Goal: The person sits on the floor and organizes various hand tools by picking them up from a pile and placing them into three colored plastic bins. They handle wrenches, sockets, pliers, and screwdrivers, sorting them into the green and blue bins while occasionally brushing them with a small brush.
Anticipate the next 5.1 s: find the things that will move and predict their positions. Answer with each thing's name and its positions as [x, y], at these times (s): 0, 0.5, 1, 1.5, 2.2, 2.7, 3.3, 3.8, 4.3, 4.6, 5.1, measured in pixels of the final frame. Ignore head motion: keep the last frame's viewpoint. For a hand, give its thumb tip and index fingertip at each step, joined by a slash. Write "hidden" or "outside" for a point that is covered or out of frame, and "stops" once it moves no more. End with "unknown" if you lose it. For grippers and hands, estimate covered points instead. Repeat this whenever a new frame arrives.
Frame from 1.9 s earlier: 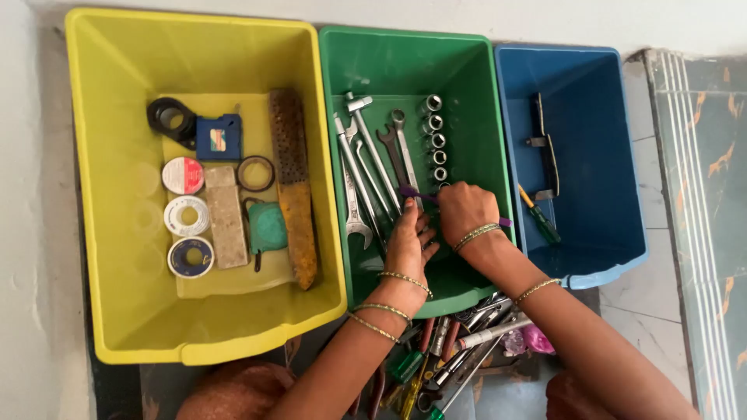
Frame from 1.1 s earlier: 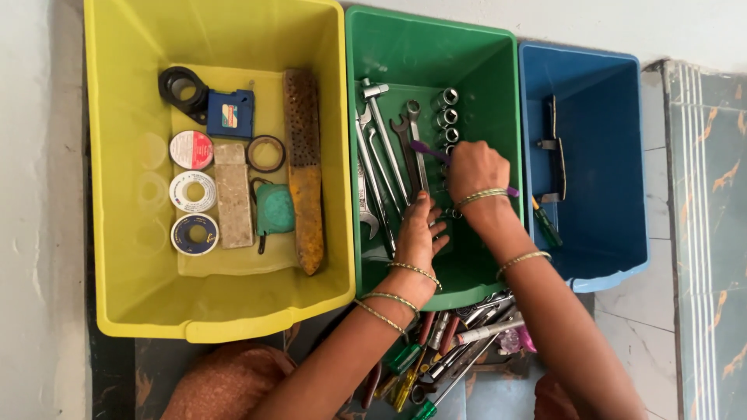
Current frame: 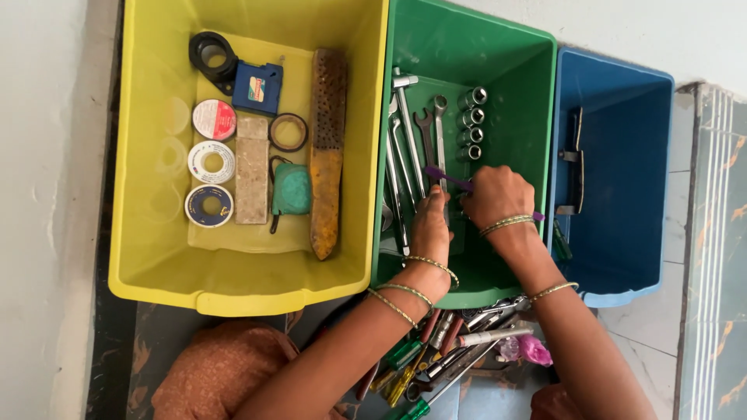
purple toothbrush: [473, 189] [483, 170] [475, 171] [473, 177] [474, 179] [466, 199] [462, 151] [461, 165] [479, 170] [513, 216] [528, 231]
left hand: [434, 191]/[446, 192] [439, 198]/[454, 196] [439, 194]/[455, 197] [422, 181]/[431, 174] [422, 184]/[430, 182] [424, 186]/[438, 185] [415, 189]/[421, 185] [413, 188]/[440, 189] [417, 189]/[440, 193] [427, 188]/[474, 197] [469, 205]/[481, 227]
right hand: [465, 200]/[483, 194] [477, 174]/[482, 174] [474, 177]/[483, 181] [466, 188]/[470, 178] [468, 191]/[483, 185] [468, 206]/[474, 209] [448, 164]/[445, 169] [451, 179]/[453, 187] [464, 179]/[460, 183] [496, 232]/[489, 232] [504, 239]/[496, 241]

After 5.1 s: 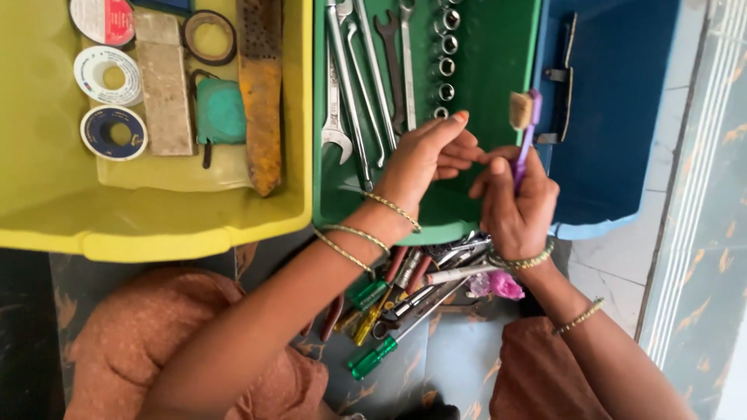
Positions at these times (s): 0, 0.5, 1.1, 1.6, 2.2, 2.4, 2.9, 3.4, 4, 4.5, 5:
purple toothbrush: [525, 146] [543, 257] [534, 282] [531, 302] [522, 290] [519, 292] [534, 324] outside [454, 398] outside [401, 380]
ratchet wrench with black and yellow handle: [449, 257] [449, 257] [449, 257] [449, 257] [455, 237] [459, 240] [462, 250] [410, 295] [379, 305] [374, 306] [379, 333]
left hand: [454, 118]/[469, 146] [544, 300]/[510, 290] [438, 256]/[444, 247] [436, 247]/[451, 233] [451, 254]/[446, 240] [460, 259]/[446, 246] [455, 264]/[459, 259] [423, 302]/[410, 293] [373, 292]/[399, 299] [337, 272]/[379, 302] [296, 309]/[364, 327]
right hand: [495, 158]/[486, 161] [523, 271]/[509, 274] [529, 301]/[523, 305] [524, 317]/[523, 321] [518, 309]/[515, 314] [512, 311]/[509, 312] [527, 351]/[523, 346] outside outside/[461, 389] outside [420, 397]/[414, 376]

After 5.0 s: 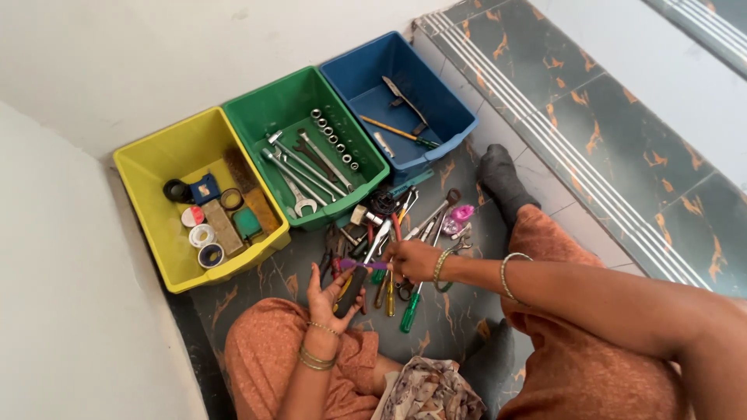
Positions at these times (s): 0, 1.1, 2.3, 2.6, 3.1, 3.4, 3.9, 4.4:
purple toothbrush: [376, 266] [375, 278] [375, 291] [406, 255] [385, 286] [414, 244] [391, 259] [397, 245]
left hand: [311, 265]/[357, 266] [308, 263]/[355, 264] [294, 254]/[345, 253] [297, 256]/[346, 255] [299, 255]/[346, 256] [305, 254]/[347, 256] [340, 257]/[348, 263] [367, 286]/[348, 267]
right hand: [387, 265]/[387, 265] [395, 274]/[396, 282] [378, 292]/[381, 300] [403, 259]/[406, 263] [388, 286]/[391, 293] [414, 244]/[420, 251] [397, 262]/[408, 266] [419, 255]/[421, 253]

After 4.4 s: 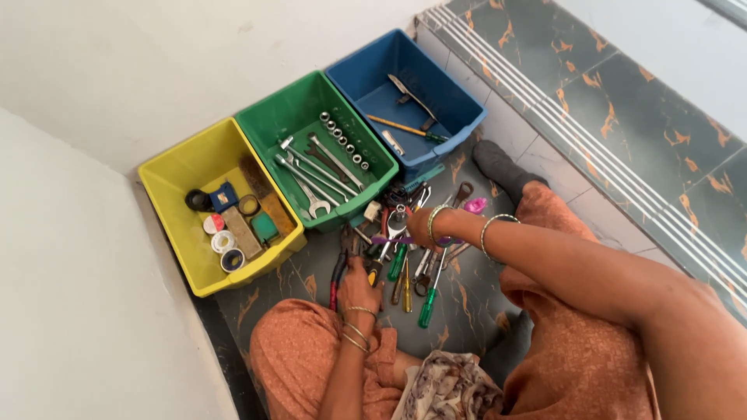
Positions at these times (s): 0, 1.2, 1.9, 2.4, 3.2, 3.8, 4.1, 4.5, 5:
purple toothbrush: [409, 240] [400, 249] [392, 266] [396, 251] [401, 223] [376, 199] [378, 235] [383, 198] [375, 226]
ratchet wrench with black and yellow handle: [384, 251] [379, 256] [378, 257] [372, 260] [365, 241] [347, 239] [350, 238] stops
left hand: [381, 282]/[361, 264] [400, 275]/[388, 283] [394, 277]/[388, 285] [386, 278]/[379, 282] [375, 256]/[363, 265] [360, 251]/[353, 265] [360, 251]/[355, 264] [362, 250]/[358, 264] [367, 252]/[357, 262]
right hand: [431, 249]/[433, 247] [420, 251]/[423, 252] [412, 264]/[420, 264] [403, 257]/[406, 259] [421, 219]/[421, 224] [396, 201]/[397, 204] [399, 231]/[397, 234] [401, 200]/[399, 198] [396, 225]/[392, 222]

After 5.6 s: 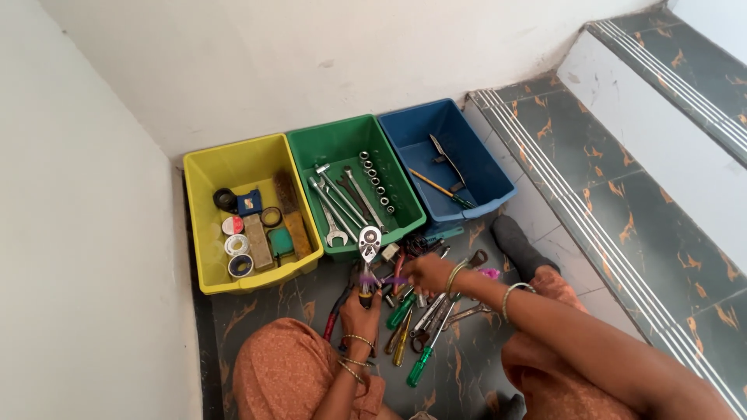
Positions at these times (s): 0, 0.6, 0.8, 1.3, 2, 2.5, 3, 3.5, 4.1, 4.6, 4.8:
purple toothbrush: [391, 280] [396, 264] [397, 288] [398, 285] [395, 286] [398, 260] [387, 246] [384, 256] [389, 261] [394, 243] [391, 254]
ratchet wrench with black and yellow handle: [366, 275] [369, 275] [369, 277] [369, 278] [370, 279] [367, 280] [368, 293] [368, 294] [371, 294] [370, 287] [368, 284]
left hand: [379, 292]/[369, 295] [386, 291]/[376, 296] [385, 293]/[376, 291] [386, 294]/[377, 293] [389, 297]/[378, 295] [392, 295]/[378, 303] [393, 302]/[384, 309] [392, 303]/[388, 309] [388, 304]/[387, 309] [377, 293]/[381, 290] [371, 288]/[379, 286]
right hand: [412, 280]/[405, 280] [414, 266]/[409, 267] [418, 280]/[415, 283] [418, 282]/[422, 286] [416, 282]/[409, 283] [413, 265]/[406, 263] [404, 252]/[404, 253] [404, 261]/[397, 261] [406, 266]/[405, 267] [409, 253]/[408, 253] [408, 263]/[406, 262]

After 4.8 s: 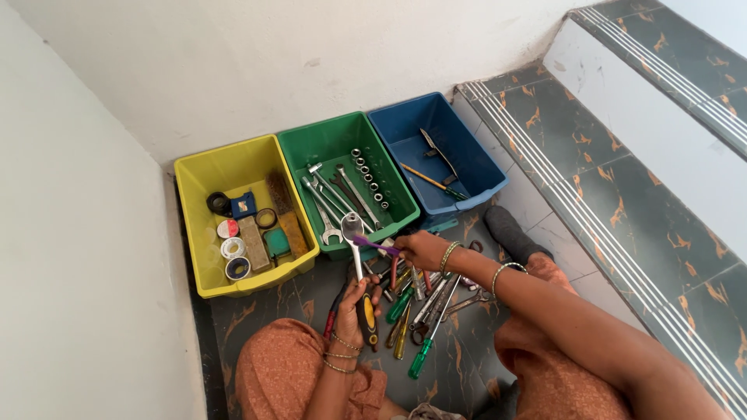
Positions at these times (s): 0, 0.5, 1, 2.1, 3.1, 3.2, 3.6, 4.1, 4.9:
purple toothbrush: [383, 247] [377, 245] [374, 246] [385, 261] [389, 268] [385, 270] [378, 242] [401, 244] [380, 222]
right hand: [400, 255]/[398, 254] [394, 246]/[392, 245] [390, 248]/[397, 260] [403, 259]/[410, 270] [406, 266]/[413, 281] [403, 268]/[410, 280] [394, 245]/[398, 254] [414, 246]/[417, 251] [397, 220]/[405, 219]

